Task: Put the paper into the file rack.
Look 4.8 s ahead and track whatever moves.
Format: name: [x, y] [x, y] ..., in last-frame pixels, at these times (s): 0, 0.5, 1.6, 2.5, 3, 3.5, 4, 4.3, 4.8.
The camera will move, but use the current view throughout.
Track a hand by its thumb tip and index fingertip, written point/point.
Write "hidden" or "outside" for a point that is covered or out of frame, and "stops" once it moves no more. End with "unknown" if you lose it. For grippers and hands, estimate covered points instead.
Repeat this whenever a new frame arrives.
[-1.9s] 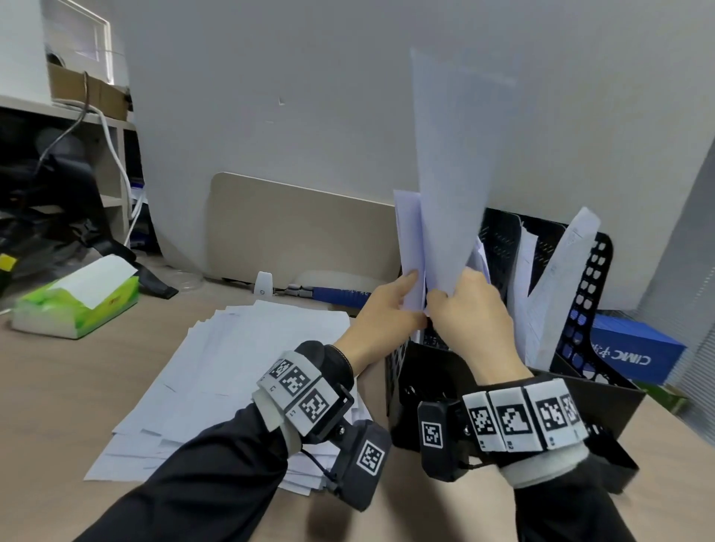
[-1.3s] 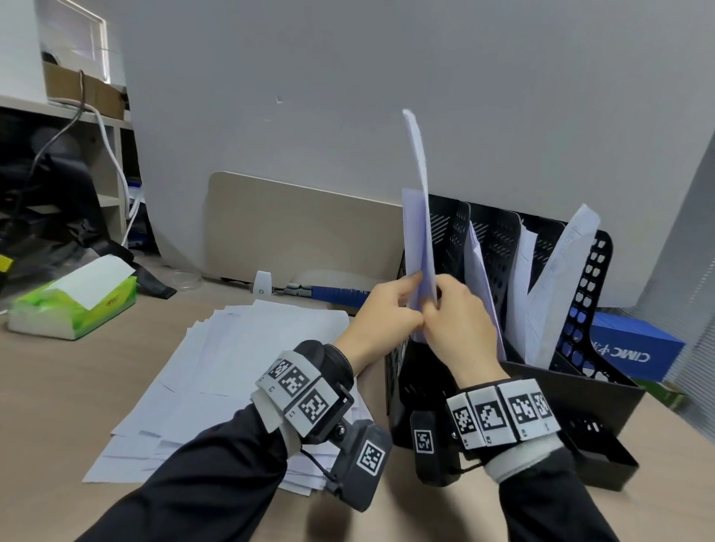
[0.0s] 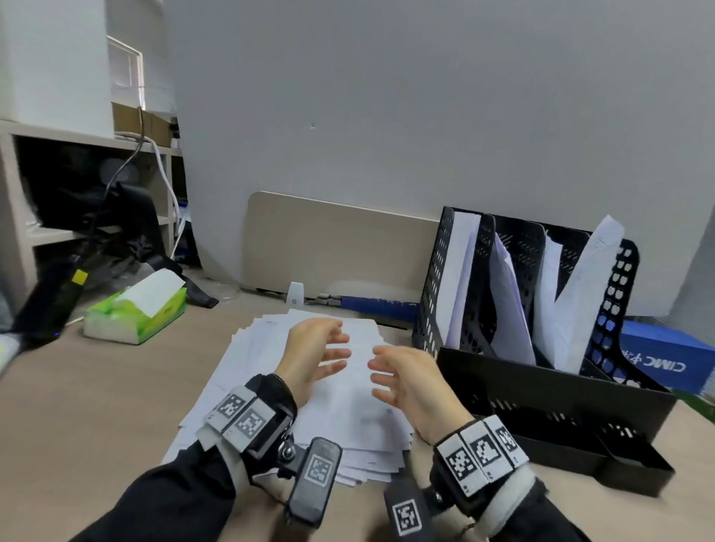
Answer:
paper sheet with printed table form: [349, 374] [349, 374] [339, 352] [360, 359] [366, 335] [376, 339] [480, 282] [618, 214] outside
left hand: [338, 327]/[344, 329] [329, 361]/[334, 365] [348, 360]/[351, 363] [302, 354]/[295, 344] [288, 359]/[299, 351] [295, 344]/[303, 343] [324, 347]/[332, 353] [445, 320]/[458, 327] [604, 348]/[612, 294]
right hand: [375, 354]/[369, 353] [388, 397]/[384, 396] [379, 387]/[364, 381] [388, 395]/[408, 345] [398, 365]/[410, 337] [399, 362]/[391, 377] [489, 316]/[481, 327] [600, 246]/[608, 259] outside

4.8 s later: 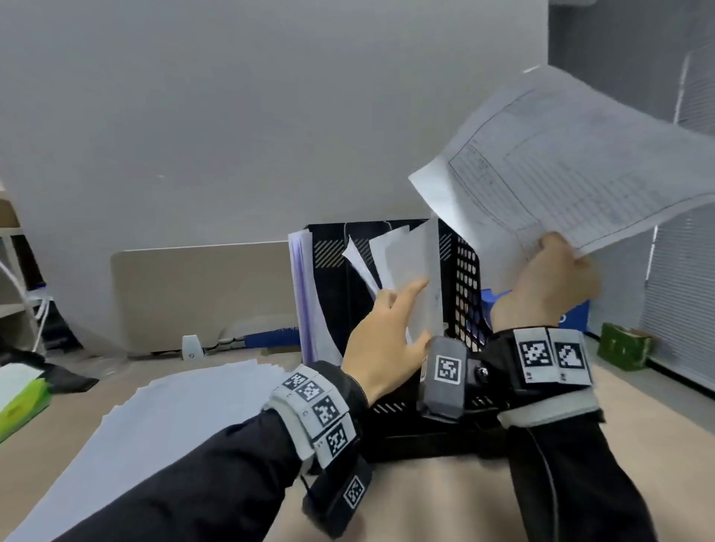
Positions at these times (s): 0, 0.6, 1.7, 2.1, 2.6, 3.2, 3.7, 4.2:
paper sheet with printed table form: [553, 173] [536, 169] [394, 255] [399, 265] [402, 267] [413, 283] [427, 286] [396, 319]
left hand: [432, 329]/[428, 277] [415, 344]/[411, 299] [412, 351]/[408, 299] [410, 352]/[410, 293] [412, 350]/[412, 292] [391, 349]/[409, 347] [376, 350]/[399, 350] [372, 344]/[400, 334]
right hand: [545, 240]/[551, 250] [520, 250]/[524, 248] [421, 319]/[425, 318] [433, 330]/[433, 325] [412, 340]/[424, 340] [432, 336]/[434, 329] [447, 316]/[448, 318] [380, 316]/[424, 280]

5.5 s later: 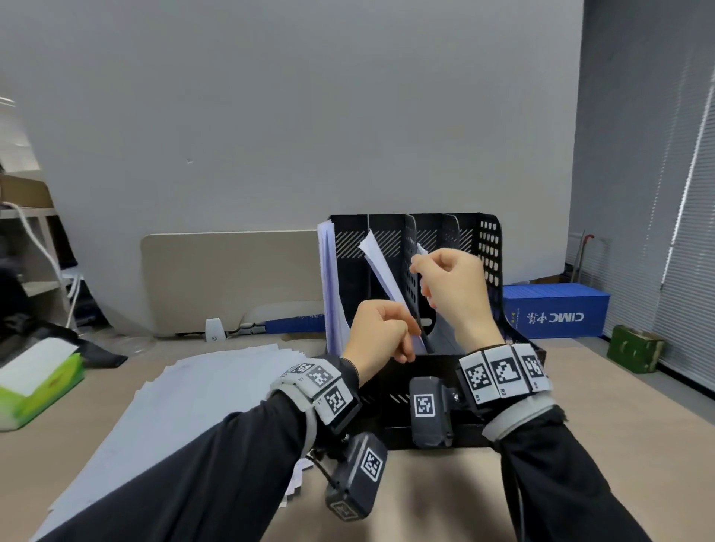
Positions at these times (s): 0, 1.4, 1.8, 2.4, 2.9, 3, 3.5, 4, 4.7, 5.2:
blank white paper sheet: [232, 389] [232, 408] [227, 399] [215, 382] [249, 359] [245, 348] [315, 207] [410, 160] [371, 182] [308, 251]
left hand: [394, 340]/[418, 337] [225, 414]/[238, 407] [244, 394]/[250, 406] [196, 386]/[219, 375] [209, 394]/[213, 392] [212, 389]/[223, 389] [209, 388]/[217, 399] [340, 307]/[358, 272] [336, 312]/[314, 273] [325, 303]/[309, 272]
right hand: [418, 258]/[414, 275] [277, 409]/[273, 412] [241, 431]/[226, 429] [260, 384]/[276, 387] [261, 393]/[262, 376] [257, 380]/[259, 365] [338, 238]/[343, 228] [429, 201]/[438, 199] [407, 210]/[422, 197] [340, 270]/[332, 265]

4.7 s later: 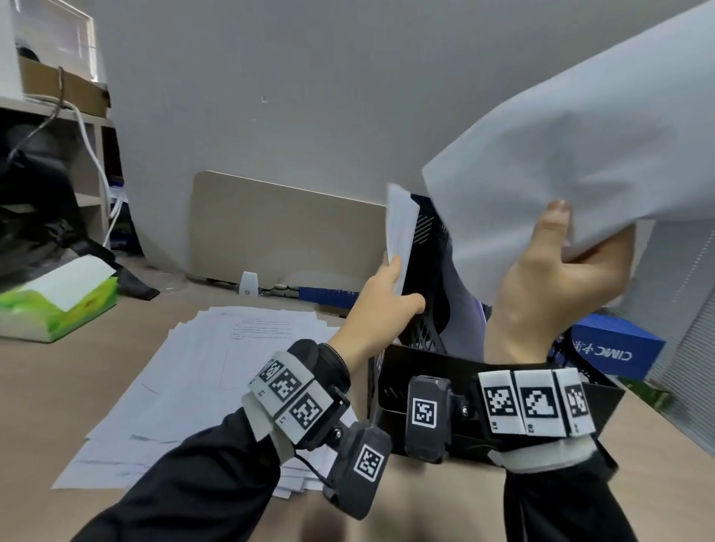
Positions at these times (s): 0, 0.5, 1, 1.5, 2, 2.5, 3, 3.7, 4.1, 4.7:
blank white paper sheet: [570, 162] [419, 227] [412, 246] stops
paper sheet with a few text lines: [259, 352] [259, 352] [259, 352] [259, 352] [259, 352] [243, 382] [258, 368] [326, 351] [414, 212] outside
left hand: [419, 300]/[395, 251] [410, 287]/[390, 249] [397, 300]/[421, 271] [281, 337]/[301, 327] [272, 364]/[283, 364] [282, 372]/[293, 371] [306, 359]/[316, 370] [306, 336]/[332, 344] [294, 314]/[308, 311] [507, 314]/[527, 283]
right hand: [566, 206]/[594, 195] [434, 256]/[428, 248] [407, 289]/[405, 279] [331, 320]/[324, 317] [328, 394]/[329, 399] [319, 405]/[312, 397] [298, 398]/[293, 413] [360, 376]/[344, 369] [430, 274]/[423, 273] [702, 243]/outside

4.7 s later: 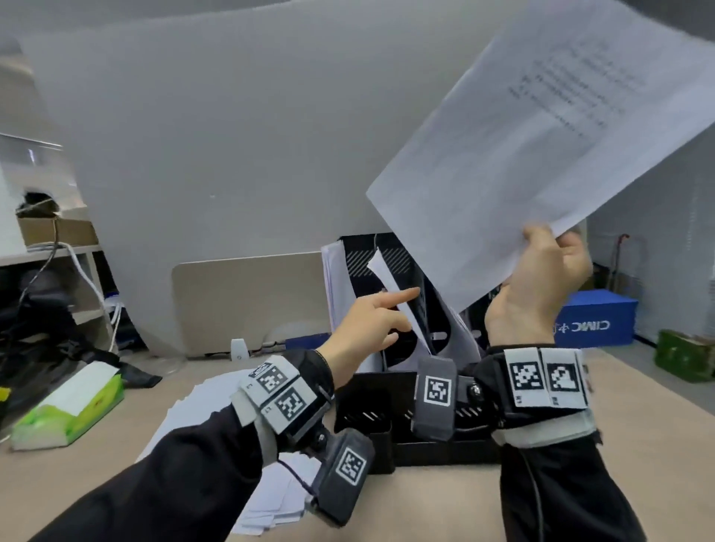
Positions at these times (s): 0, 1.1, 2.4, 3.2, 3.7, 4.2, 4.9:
paper sheet with a few text lines: [531, 151] [398, 263] [390, 311] stops
paper sheet with dense text: [274, 475] [274, 475] [274, 475] [274, 475] [241, 416] [251, 389] [243, 387]
left hand: [407, 326]/[423, 294] [380, 307]/[375, 258] [274, 373]/[280, 375] [250, 421]/[256, 425] [266, 422]/[266, 430] [240, 397]/[251, 384] [213, 436]/[223, 408]
right hand: [521, 231]/[533, 240] [411, 295]/[411, 308] [301, 351]/[290, 356] [282, 431]/[288, 428] [263, 430]/[251, 433] [285, 391]/[271, 400] [263, 414]/[263, 405]

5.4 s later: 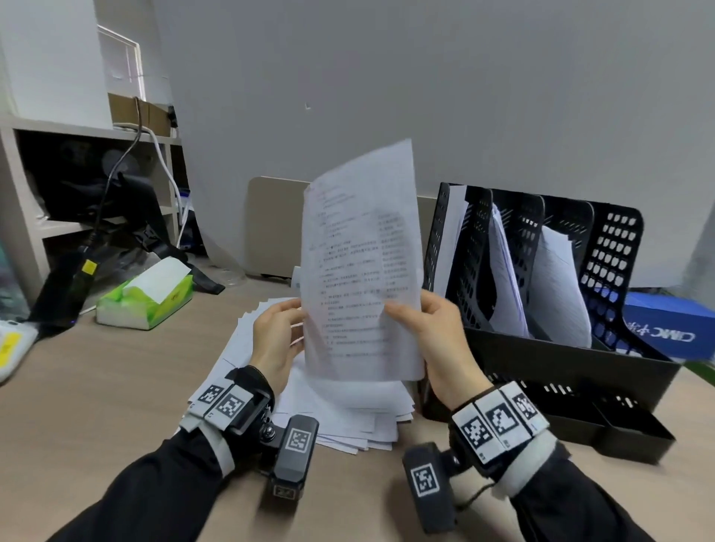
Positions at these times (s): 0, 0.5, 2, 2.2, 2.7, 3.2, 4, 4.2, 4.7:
paper sheet with dense text: [362, 268] [449, 166] [521, 231] [515, 257] [512, 250] stops
left hand: [304, 321]/[311, 305] [384, 299]/[394, 290] [522, 286]/[507, 236] [521, 290]/[508, 240] [439, 285]/[462, 277] [328, 335]/[338, 331] [330, 350]/[340, 345] stops
right hand: [388, 302]/[381, 290] [490, 218]/[486, 213] [514, 293]/[523, 297] [514, 288]/[515, 291] [487, 241]/[480, 255] [381, 319]/[375, 323] [381, 360]/[380, 353] [381, 361]/[379, 352] [380, 374]/[379, 370]

